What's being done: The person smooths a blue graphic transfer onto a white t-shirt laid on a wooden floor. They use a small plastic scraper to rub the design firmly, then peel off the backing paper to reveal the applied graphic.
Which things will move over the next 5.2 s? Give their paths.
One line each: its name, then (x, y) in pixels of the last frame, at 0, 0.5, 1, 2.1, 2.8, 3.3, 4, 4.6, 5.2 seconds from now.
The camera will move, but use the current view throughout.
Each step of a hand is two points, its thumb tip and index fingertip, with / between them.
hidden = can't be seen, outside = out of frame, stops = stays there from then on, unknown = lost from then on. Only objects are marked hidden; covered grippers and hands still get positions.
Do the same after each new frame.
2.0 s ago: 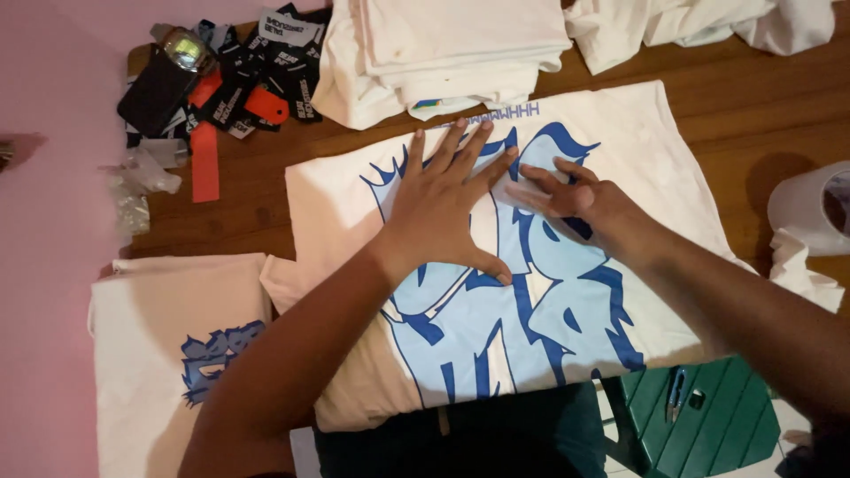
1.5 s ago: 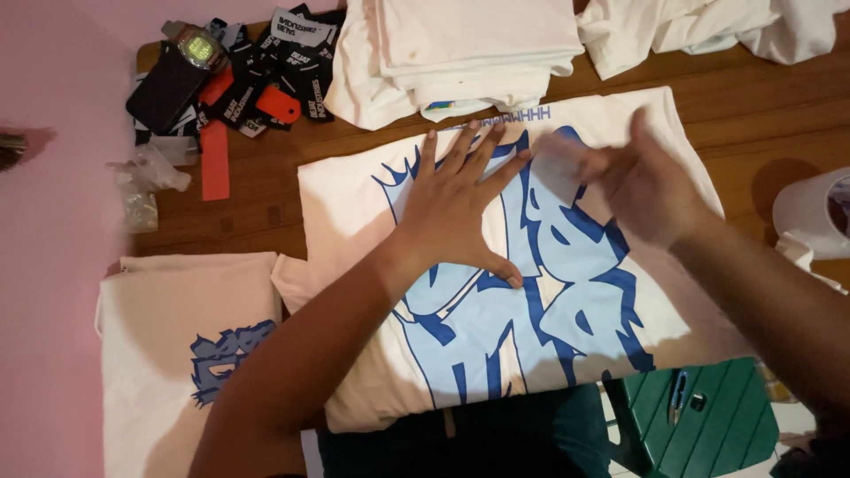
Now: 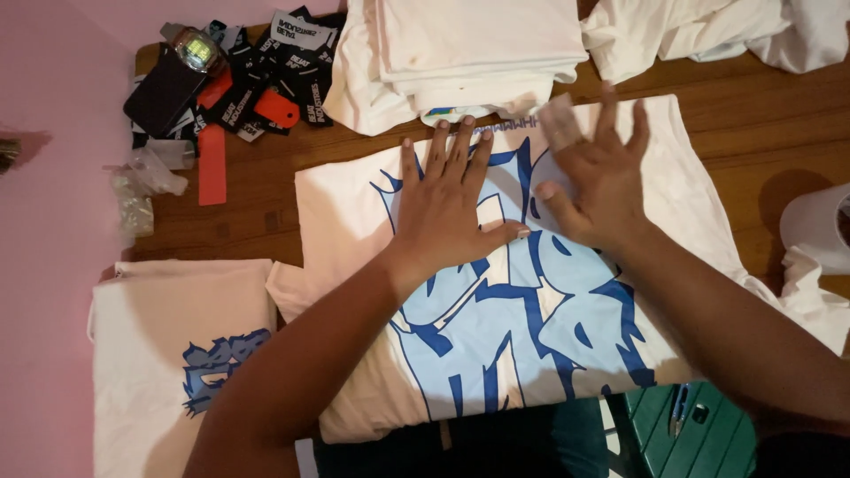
loop of clear adhesive tape: (559, 123) (538, 136) (535, 138) (538, 138) (505, 149) (521, 138) (583, 104) (457, 155) (466, 162)
left hand: (525, 225)/(487, 133) (525, 225)/(488, 132) (526, 225)/(488, 131) (526, 225)/(488, 131) (483, 214)/(464, 136) (482, 216)/(463, 137) (481, 213)/(458, 136) (464, 221)/(433, 138) (463, 223)/(424, 136)
right hand: (541, 188)/(537, 122) (530, 194)/(522, 136) (523, 193)/(520, 139) (530, 200)/(519, 137) (500, 220)/(492, 168) (510, 199)/(503, 148) (577, 153)/(562, 140) (459, 214)/(456, 178) (469, 201)/(461, 161)

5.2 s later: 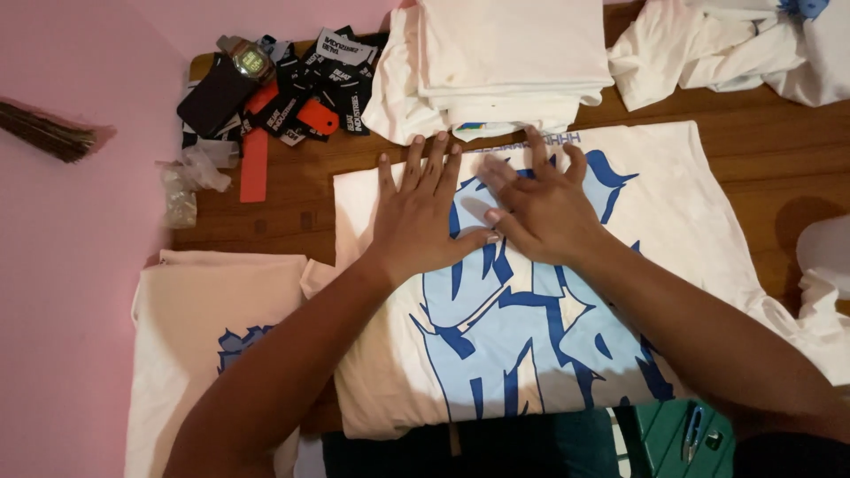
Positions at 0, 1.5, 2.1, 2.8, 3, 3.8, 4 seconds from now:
loop of clear adhesive tape: (497, 174) (515, 153) (489, 178) (509, 164) (533, 143) (576, 110) (574, 129)
left hand: (491, 231)/(458, 148) (497, 236)/(472, 161) (496, 233)/(457, 152) (496, 236)/(457, 153) (497, 237)/(457, 153) (501, 238)/(478, 159) (501, 245)/(485, 165)
right hand: (498, 210)/(490, 173) (504, 206)/(498, 156) (494, 230)/(478, 180) (505, 205)/(498, 170) (524, 192)/(513, 141) (580, 152)/(564, 135) (582, 175)/(570, 160)

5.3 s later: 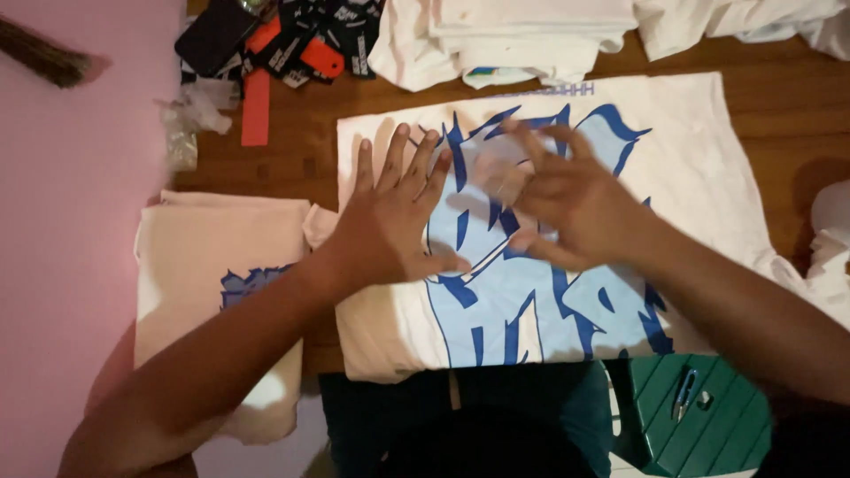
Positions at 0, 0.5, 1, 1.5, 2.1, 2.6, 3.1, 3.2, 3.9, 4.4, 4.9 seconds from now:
loop of clear adhesive tape: (497, 178) (451, 261) (453, 233) (453, 248) (454, 261) (455, 236) (475, 199) (471, 202) (452, 233) (446, 256) (463, 219)
left hand: (468, 272)/(446, 150) (462, 304)/(434, 163) stops
right hand: (516, 242)/(488, 199) (472, 310)/(441, 266) (474, 281)/(452, 241) (475, 305)/(441, 256) (475, 312)/(442, 267) (477, 292)/(444, 246) (484, 246)/(454, 200) (480, 251)/(453, 202) (473, 294)/(456, 245) (472, 312)/(432, 262) (480, 274)/(448, 216)

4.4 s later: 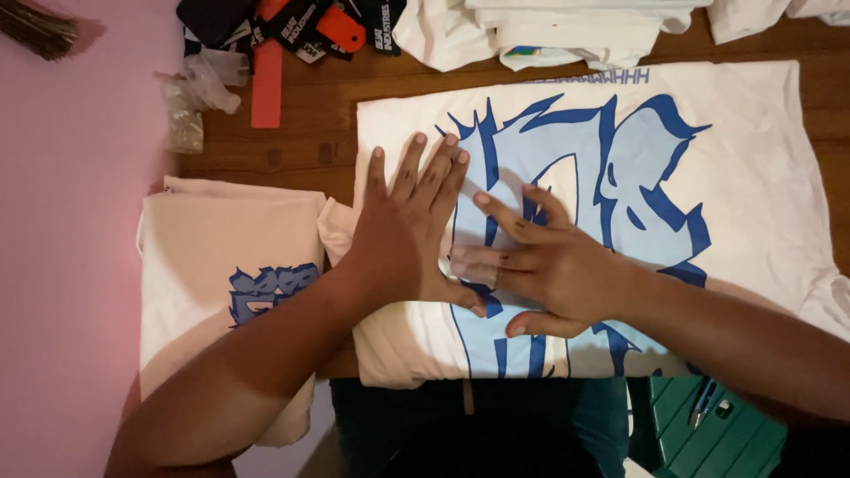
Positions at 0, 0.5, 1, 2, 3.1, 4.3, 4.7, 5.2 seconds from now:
loop of clear adhesive tape: (475, 264) (497, 224) (509, 187) (501, 234) (471, 268) (475, 278) (464, 275) (485, 253)
left hand: (486, 314)/(465, 154) (488, 318)/(463, 154) (486, 316)/(464, 155) (482, 320)/(483, 164) (481, 320)/(483, 166) (421, 320)/(465, 180) stops
right hand: (503, 330)/(459, 269) (514, 288)/(479, 220) (518, 245)/(494, 177) (532, 307)/(475, 250) (497, 330)/(456, 272) (496, 354)/(456, 292) (491, 351)/(443, 278) (508, 323)/(471, 263)

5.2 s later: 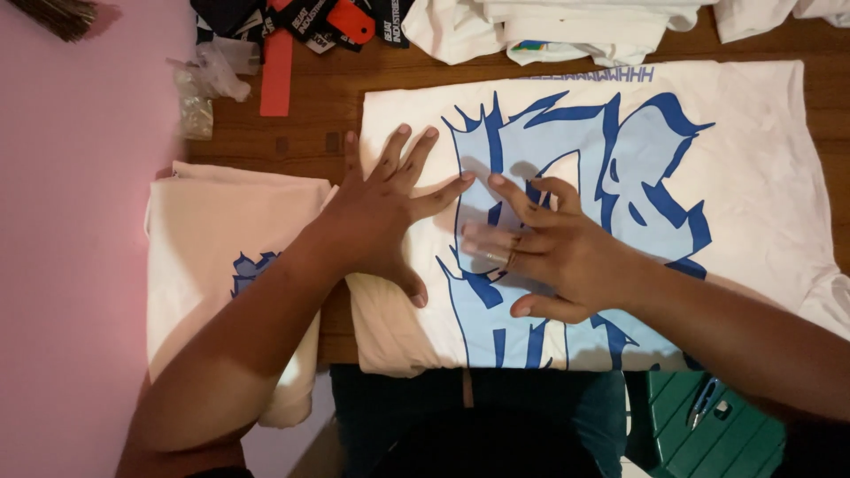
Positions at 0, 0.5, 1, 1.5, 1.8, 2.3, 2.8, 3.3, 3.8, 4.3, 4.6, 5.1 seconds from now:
loop of clear adhesive tape: (487, 243) (478, 253) (471, 252) (480, 261) (485, 258) (493, 257) (500, 252) (503, 232) (530, 209) (546, 187) (521, 232) (532, 221)
left hand: (424, 313)/(471, 176) (476, 303)/(476, 159) (476, 305)/(477, 158) (477, 307)/(480, 158) (481, 311)/(491, 162) (483, 310)/(490, 163) (487, 302)/(488, 163) (494, 295)/(493, 157) (494, 291)/(500, 160) stops
right hand: (509, 312)/(473, 253) (503, 315)/(463, 258) (493, 318)/(455, 255) (502, 317)/(465, 267) (526, 302)/(473, 261) (514, 318)/(474, 260) (538, 307)/(484, 256) (522, 305)/(483, 237) (566, 269)/(514, 218) (582, 245)/(526, 212) (543, 293)/(501, 238) (558, 281)/(512, 227)

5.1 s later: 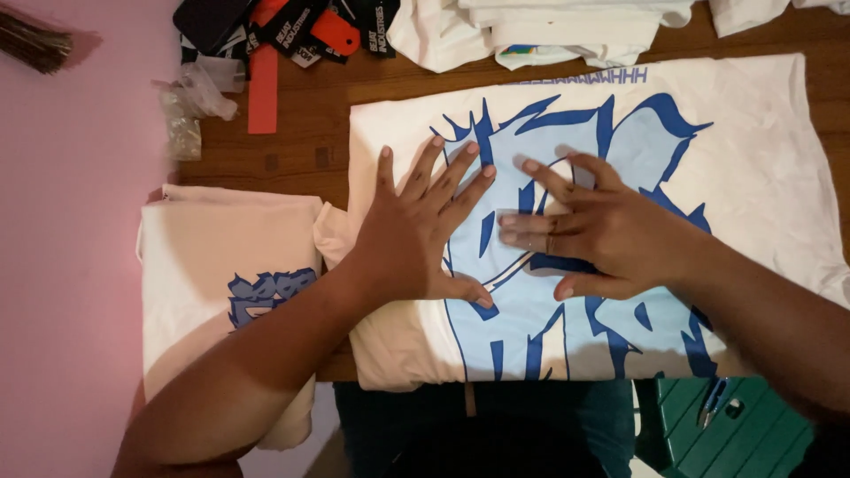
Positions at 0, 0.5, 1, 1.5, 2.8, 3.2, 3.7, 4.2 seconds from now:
loop of clear adhesive tape: (525, 231) (529, 221) (534, 198) (539, 183) (527, 225) (522, 245) (551, 192) (559, 183)
right hand: (554, 293)/(505, 238) (563, 275)/(514, 223) (562, 234)/(524, 200) (558, 207)/(530, 173) (556, 289)/(509, 233) (563, 303)/(508, 250) (613, 257)/(556, 246) (620, 230)/(547, 207)

